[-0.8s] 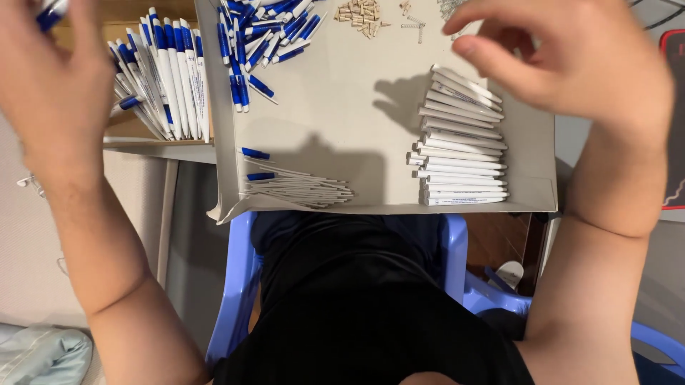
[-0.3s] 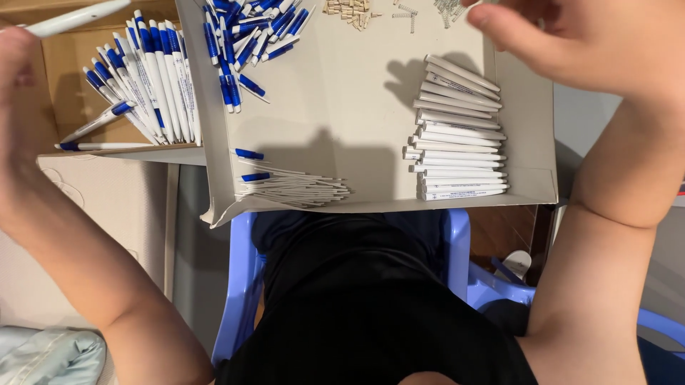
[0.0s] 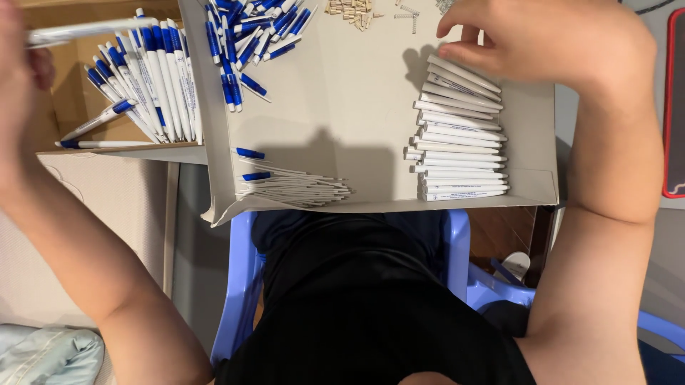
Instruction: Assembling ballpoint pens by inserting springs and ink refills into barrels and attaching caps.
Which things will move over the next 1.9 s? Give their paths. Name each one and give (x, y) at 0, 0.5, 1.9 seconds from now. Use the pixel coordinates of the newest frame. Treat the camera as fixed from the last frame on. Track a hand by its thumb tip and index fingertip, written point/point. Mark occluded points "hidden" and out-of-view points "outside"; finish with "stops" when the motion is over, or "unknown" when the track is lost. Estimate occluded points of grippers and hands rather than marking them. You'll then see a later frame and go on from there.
white ballpoint pen with blue cap: (77, 32) (116, 38) (133, 71)
left hand: (18, 10)/(26, 52) (108, 9)/(84, 39) (298, 172)/(288, 167)
right hand: (449, 51)/(454, 37) (464, 50)/(465, 62) (436, 75)/(427, 46)

